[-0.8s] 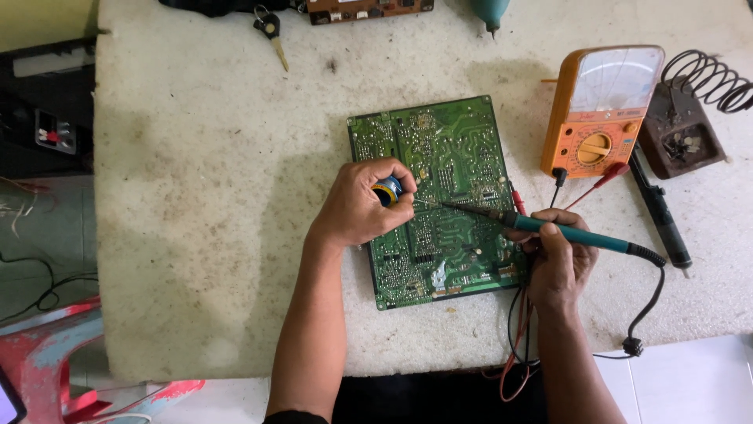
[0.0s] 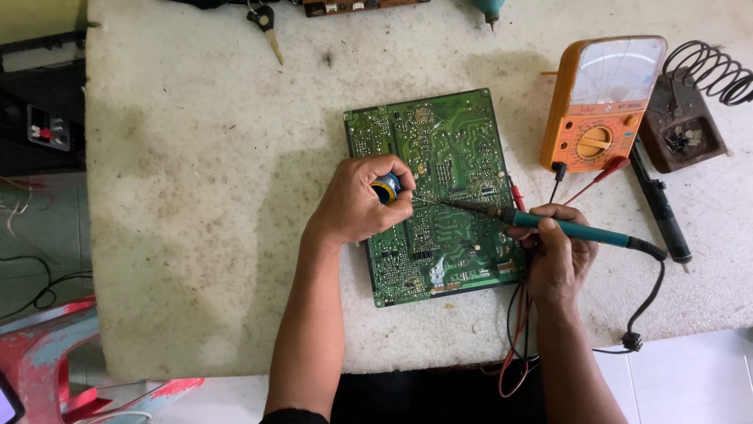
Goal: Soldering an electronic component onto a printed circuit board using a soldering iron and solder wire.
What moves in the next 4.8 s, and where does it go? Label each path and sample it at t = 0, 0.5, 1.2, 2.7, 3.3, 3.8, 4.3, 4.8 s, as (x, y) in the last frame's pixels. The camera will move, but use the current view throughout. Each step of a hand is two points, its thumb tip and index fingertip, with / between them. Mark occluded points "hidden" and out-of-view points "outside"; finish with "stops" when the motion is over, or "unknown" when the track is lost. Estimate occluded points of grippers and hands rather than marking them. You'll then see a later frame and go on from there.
teal soldering iron: (553, 226) (553, 226) (578, 233) (558, 211) (546, 211) (545, 210) (538, 208) (538, 209)
blue and yellow solder wire spool: (386, 188) (387, 188) (403, 202) (340, 183) (338, 185) (341, 185) stops
left hand: (410, 196)/(408, 192) (411, 195)/(409, 193) (430, 216)/(432, 212) (379, 183)/(370, 182) stops
right hand: (546, 220)/(536, 213) (545, 220)/(536, 212) (580, 235)/(577, 210) (563, 211)/(552, 201) (548, 206)/(536, 199) (546, 204)/(535, 197) (537, 201)/(527, 195) (535, 201)/(527, 194)

